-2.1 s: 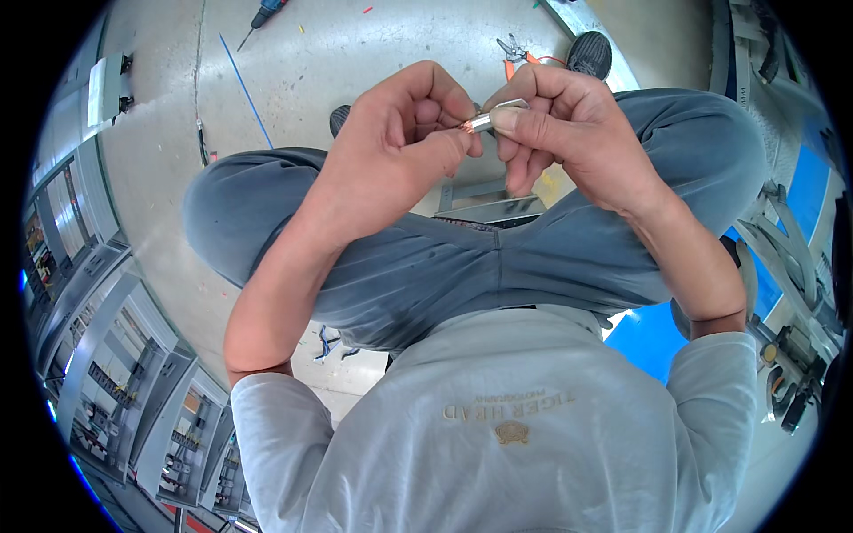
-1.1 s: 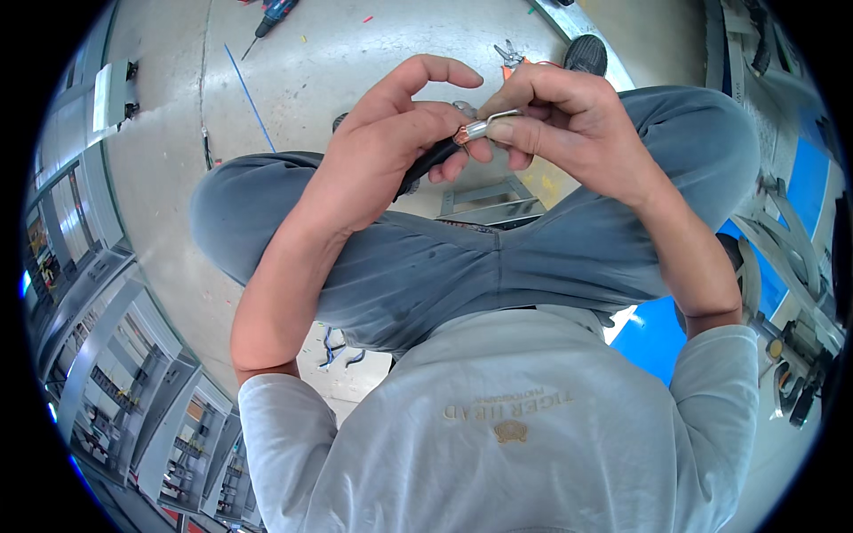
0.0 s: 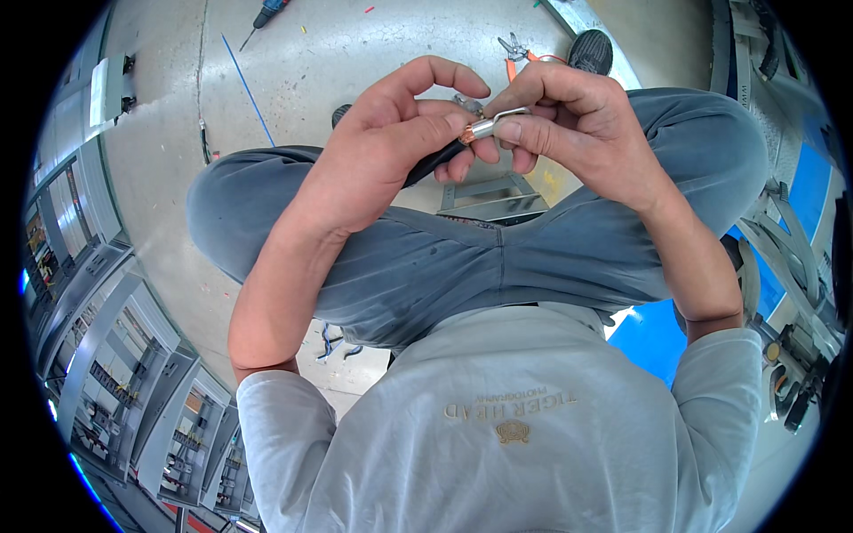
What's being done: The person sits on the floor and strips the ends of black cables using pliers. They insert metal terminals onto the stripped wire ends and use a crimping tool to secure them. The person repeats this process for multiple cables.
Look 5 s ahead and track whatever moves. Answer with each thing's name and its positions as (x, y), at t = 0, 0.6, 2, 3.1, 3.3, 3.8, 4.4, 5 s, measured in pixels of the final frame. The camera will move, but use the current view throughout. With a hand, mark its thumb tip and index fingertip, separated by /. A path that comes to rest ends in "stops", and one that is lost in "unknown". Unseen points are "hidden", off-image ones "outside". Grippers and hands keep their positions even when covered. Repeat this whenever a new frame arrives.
thick black cable: (429, 163) hidden (359, 143) (348, 162) (422, 208) (434, 263) (470, 291) (517, 327)
silver metal terminal lug: (488, 125) (478, 134) (495, 128) (529, 53) (658, 85) (511, 168) (518, 246) (412, 298)
left hand: (465, 117)/(482, 91) (462, 125)/(478, 84) (457, 143)/(479, 171) (476, 114)/(504, 151) (646, 106)/(635, 127) (488, 188)/(492, 144) (462, 267)/(485, 217) (344, 323)/(357, 276)
right hand: (507, 125)/(497, 120) (492, 135)/(491, 140) (516, 146)/(485, 109) (488, 188)/(452, 152) (521, 226)/(493, 197) (486, 264)/(476, 259) (527, 62)/(534, 74) (534, 76)/(545, 75)

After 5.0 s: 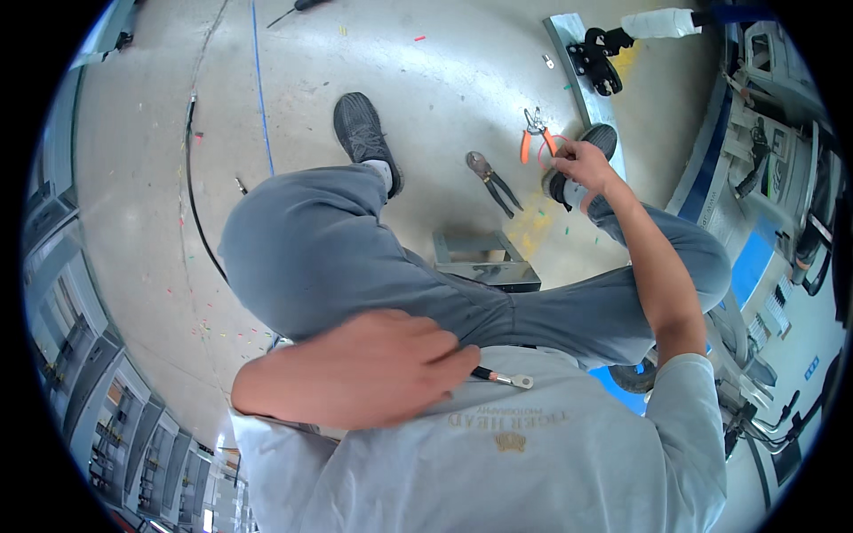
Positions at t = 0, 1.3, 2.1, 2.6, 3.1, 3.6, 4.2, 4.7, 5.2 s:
orange-handled wire stripper: (536, 129) (537, 138) (521, 21) outside (600, 13) (711, 82) (682, 108) (729, 98) (703, 99)
thin blue wire: (261, 91) (254, 103) outside (511, 21) (632, 67) outside (646, 13) (646, 23) (659, 45)
left hand: (435, 397)/(456, 358) (286, 161)/(284, 164) (290, 90)/(294, 99) (328, 88)/(322, 87) (580, 97)/(561, 85) (702, 33)/(682, 27) (704, 73)/(674, 92) (724, 96)/(709, 66) (733, 117)/(729, 100)
right hand: (555, 162)/(561, 162) (541, 143)/(551, 139) (527, 29)/(524, 39) outside/(652, 23) (659, 62)/(594, 53) (744, 129)/(696, 78) (723, 194)/(671, 117) (736, 142)/(762, 75) (714, 156)/(771, 105)

